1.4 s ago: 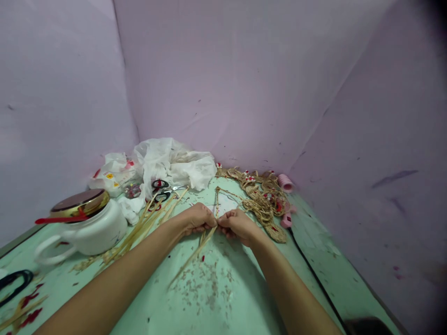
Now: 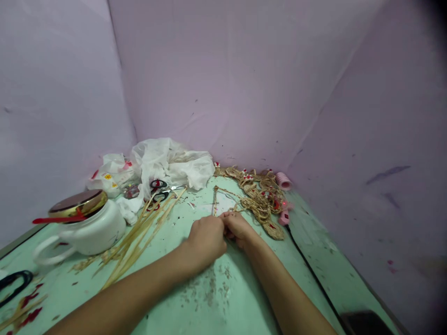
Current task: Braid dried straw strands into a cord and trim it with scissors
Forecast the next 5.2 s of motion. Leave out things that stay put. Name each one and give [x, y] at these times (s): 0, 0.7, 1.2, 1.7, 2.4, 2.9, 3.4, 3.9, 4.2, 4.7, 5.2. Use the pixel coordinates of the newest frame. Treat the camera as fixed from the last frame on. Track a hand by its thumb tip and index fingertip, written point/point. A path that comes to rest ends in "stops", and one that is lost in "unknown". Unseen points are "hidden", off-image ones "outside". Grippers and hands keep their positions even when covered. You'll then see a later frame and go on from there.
braided straw cord with loose ends: [214, 210] [216, 221] [216, 221] [215, 222] [211, 224] [214, 213] [214, 225] stops
right hand: [219, 225]/[220, 225] [219, 229]/[219, 227] [220, 234]/[219, 239] unknown

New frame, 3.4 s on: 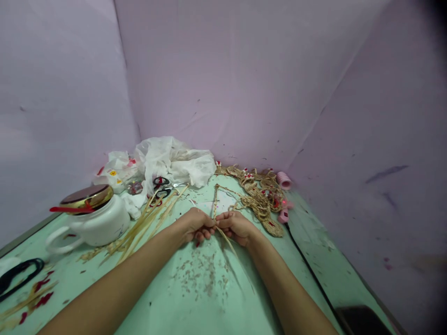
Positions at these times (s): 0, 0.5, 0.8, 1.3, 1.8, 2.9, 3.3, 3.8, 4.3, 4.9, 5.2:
dried straw strand: hidden hidden hidden hidden hidden [170, 242] [171, 243] [141, 266] [173, 250] [181, 247] [181, 250]
left hand: [215, 225]/[215, 229] [213, 227]/[210, 229] [212, 225]/[209, 227] [211, 227]/[209, 228] [201, 223]/[199, 227] [185, 216]/[179, 221] [193, 213]/[191, 216] [167, 208]/[165, 206] [196, 232]/[196, 236] [209, 226]/[207, 230] [210, 227]/[210, 230]
right hand: [217, 226]/[217, 223] [221, 232]/[219, 236] [218, 232]/[216, 236] [215, 224]/[219, 226] stops

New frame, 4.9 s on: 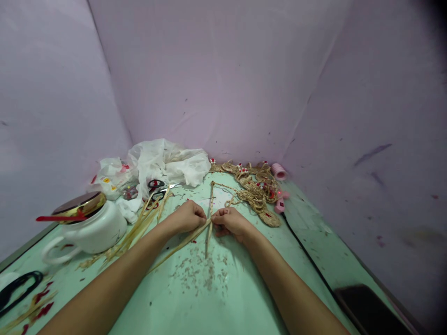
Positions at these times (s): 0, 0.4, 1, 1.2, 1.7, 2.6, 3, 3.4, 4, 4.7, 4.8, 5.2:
dried straw strand: [179, 247] [179, 249] [190, 271] [234, 279] [241, 269] [239, 267] [238, 275] [241, 277] [242, 277] [244, 256] [243, 271] [222, 269]
left hand: [205, 223]/[204, 228] [206, 224]/[206, 227] [209, 222]/[203, 223] [213, 224]/[211, 225] [215, 223]/[210, 225] unknown
right hand: [211, 221]/[214, 222] [211, 221]/[214, 222] [212, 221]/[215, 221] [213, 220]/[215, 220] [214, 220]/[216, 220] [218, 227]/[218, 231] [216, 224]/[218, 229] [221, 235]/[218, 237] unknown

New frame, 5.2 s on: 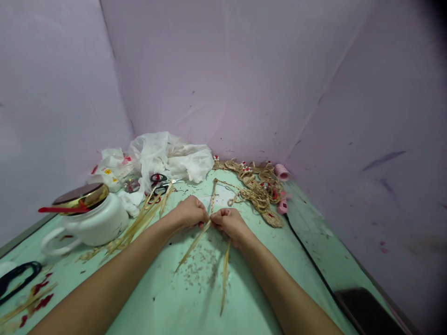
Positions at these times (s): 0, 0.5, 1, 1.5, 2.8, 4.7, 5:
dried straw strand: [226, 266] [235, 271] [232, 269] [239, 268] hidden hidden hidden
dried straw strand: hidden hidden hidden hidden hidden [210, 200] [239, 252]
right hand: [212, 219]/[214, 223] [211, 217]/[213, 223] [212, 217]/[214, 221] [211, 219]/[215, 221] [217, 224]/[217, 228] [189, 178]/[192, 177] [217, 218]/[226, 225]

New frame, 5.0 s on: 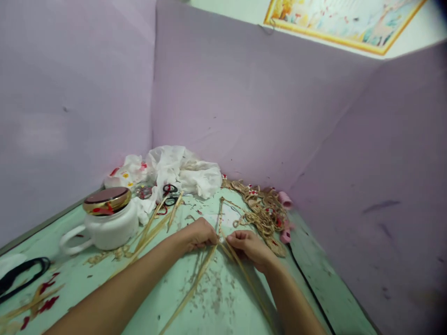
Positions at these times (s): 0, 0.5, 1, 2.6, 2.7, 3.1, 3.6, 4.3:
left hand: [216, 244]/[213, 242] [222, 241]/[215, 242] [222, 241]/[218, 242] [224, 264]/[225, 260] [226, 265]/[225, 265] [223, 245]/[224, 248] [216, 244]/[217, 246] [219, 245]/[222, 249]
right hand: [227, 238]/[235, 247] [229, 249]/[224, 250] [225, 244]/[224, 251] [225, 247]/[224, 247] [225, 247]/[225, 247] [223, 243]/[225, 248] [224, 245]/[224, 252] [224, 247]/[225, 242]

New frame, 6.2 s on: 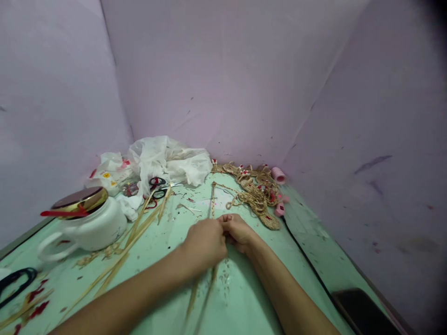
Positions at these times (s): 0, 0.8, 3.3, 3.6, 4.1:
braided straw cord with loose ends: [212, 213] [214, 222] hidden [213, 220] [217, 221]
dried straw strand: hidden hidden [213, 196] [240, 236] [246, 244]
right hand: [215, 229]/[216, 228] [217, 231]/[219, 232] [193, 168]/[200, 169] [228, 219]/[233, 223] [224, 229]/[226, 226]

